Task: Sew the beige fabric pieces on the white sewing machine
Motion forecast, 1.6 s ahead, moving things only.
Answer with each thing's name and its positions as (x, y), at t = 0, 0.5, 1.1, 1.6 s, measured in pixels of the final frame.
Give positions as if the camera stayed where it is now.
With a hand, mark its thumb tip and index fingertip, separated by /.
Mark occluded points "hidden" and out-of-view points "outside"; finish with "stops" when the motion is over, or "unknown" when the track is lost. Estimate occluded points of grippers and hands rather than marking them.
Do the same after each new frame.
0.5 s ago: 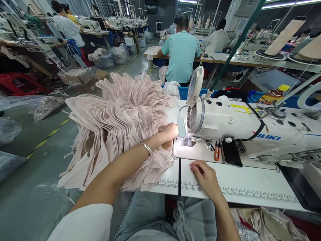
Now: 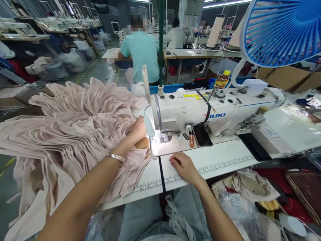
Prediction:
left hand: (148, 126)/(148, 126) (156, 133)/(153, 133) (157, 136)/(155, 136) (157, 145)/(157, 147)
right hand: (172, 159)/(170, 163) (171, 158)/(171, 164) (170, 158)/(170, 163) (168, 152)/(163, 147)

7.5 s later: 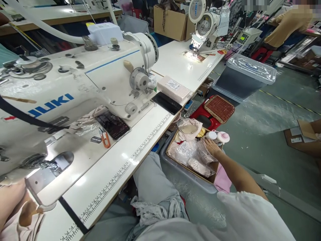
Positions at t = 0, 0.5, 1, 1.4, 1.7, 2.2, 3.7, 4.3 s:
stack of small beige fabric tabs: hidden hidden (187, 135) (89, 173) (91, 179) (92, 181) (143, 120) (134, 123)

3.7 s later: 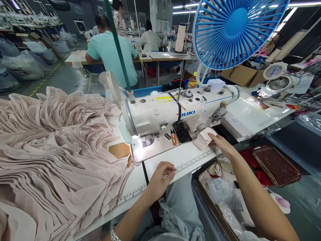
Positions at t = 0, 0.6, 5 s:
large bundle of beige garment pieces: (53, 157) (53, 157) (64, 172)
left hand: (175, 171)/(175, 172) (174, 171)/(175, 173) outside
right hand: (207, 134)/(205, 137) (225, 141)/(225, 137) (94, 139)/(101, 148)

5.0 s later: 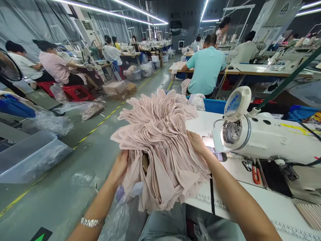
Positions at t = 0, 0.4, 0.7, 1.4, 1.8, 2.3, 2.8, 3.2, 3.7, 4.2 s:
large bundle of beige garment pieces: (160, 141) (161, 142) (160, 142) (153, 135) stops
single beige garment piece with lace: hidden hidden (195, 167) (200, 162) (194, 156) (189, 151) (189, 153) (188, 154) (187, 155) (191, 155)
small beige fabric tab: hidden hidden hidden hidden hidden outside (229, 168) (222, 166) (218, 165) (220, 165)
left hand: (131, 147)/(133, 145) (145, 156)/(136, 139) (193, 188)/(191, 169) (201, 200)/(188, 191) (203, 179)/(215, 174) (211, 170)/(213, 168) (208, 166)/(214, 163) (210, 168)/(214, 163) (207, 163)/(210, 165) (213, 172)/(218, 166)
right hand: (186, 130)/(185, 139) (198, 181)/(204, 188) (201, 176)/(207, 183) (220, 167)/(222, 169) (225, 168)/(225, 164) outside (235, 166)/(232, 168) (230, 174)/(226, 172) (221, 162)/(222, 166) (222, 161)/(222, 165)

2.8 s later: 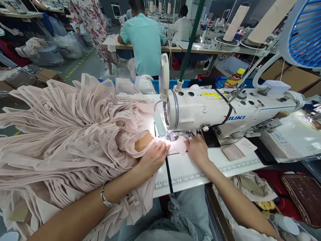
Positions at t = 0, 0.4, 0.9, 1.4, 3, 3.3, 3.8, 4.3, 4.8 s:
single beige garment piece with lace: (140, 147) (141, 148) (140, 150) (145, 148) hidden (142, 141) stops
small beige fabric tab: (181, 144) (175, 145) (171, 146) (173, 146) (170, 143) stops
left hand: (162, 151)/(168, 145) (164, 153)/(168, 146) (161, 149)/(165, 149) (167, 155)/(172, 146) unknown
right hand: (185, 140)/(184, 143) (182, 150)/(179, 149) (173, 142)/(175, 146) (173, 141)/(175, 144) (183, 144)/(170, 139) stops

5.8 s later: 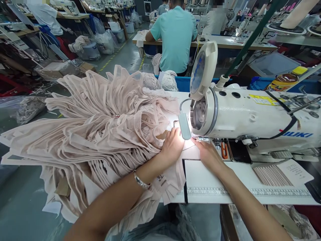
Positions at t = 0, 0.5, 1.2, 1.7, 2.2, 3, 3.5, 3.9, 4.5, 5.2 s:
left hand: (182, 137)/(182, 137) (180, 141)/(179, 146) (182, 145)/(188, 143) (183, 148)/(186, 149) (184, 148)/(185, 150) (183, 149)/(183, 152) (182, 148)/(183, 151) (181, 148)/(184, 150) (183, 149)/(183, 152) (183, 149)/(183, 153)
right hand: (203, 149)/(189, 139) (193, 150)/(189, 147) (199, 147)/(193, 145) (204, 149)/(195, 152) (204, 152)/(197, 159) (204, 149)/(195, 150) (201, 153)/(190, 153) (201, 151)/(189, 150) (191, 147)/(192, 150) (200, 150)/(191, 150)

